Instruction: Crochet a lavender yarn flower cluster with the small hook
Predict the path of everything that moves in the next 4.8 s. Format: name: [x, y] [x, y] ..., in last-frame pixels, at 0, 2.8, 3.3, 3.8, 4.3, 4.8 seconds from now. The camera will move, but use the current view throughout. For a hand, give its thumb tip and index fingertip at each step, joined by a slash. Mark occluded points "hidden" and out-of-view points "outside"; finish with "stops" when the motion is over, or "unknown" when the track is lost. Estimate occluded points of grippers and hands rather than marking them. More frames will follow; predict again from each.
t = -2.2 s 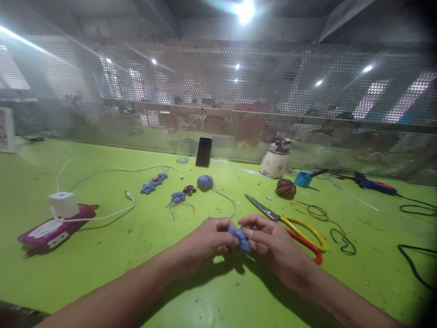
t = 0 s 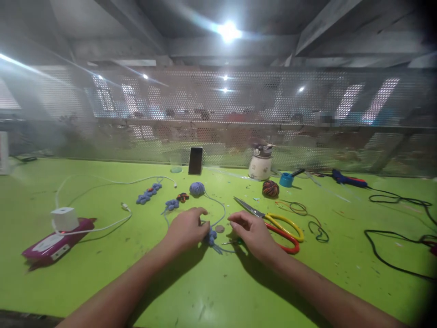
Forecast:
black smartphone: [195, 161] hidden [224, 191] [232, 210] [229, 211] [224, 213]
right hand: [231, 223]/[228, 223] [236, 223]/[230, 226] [241, 201]/[232, 198] unknown

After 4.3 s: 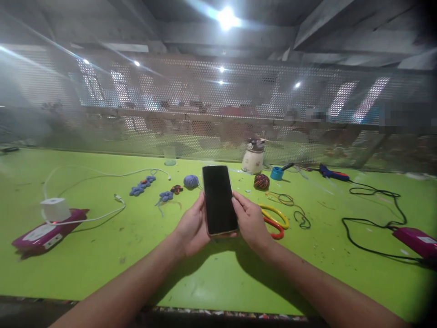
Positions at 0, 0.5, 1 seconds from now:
right hand: [230, 198]/[223, 190] [231, 202]/[221, 196] [214, 224]/[217, 194]

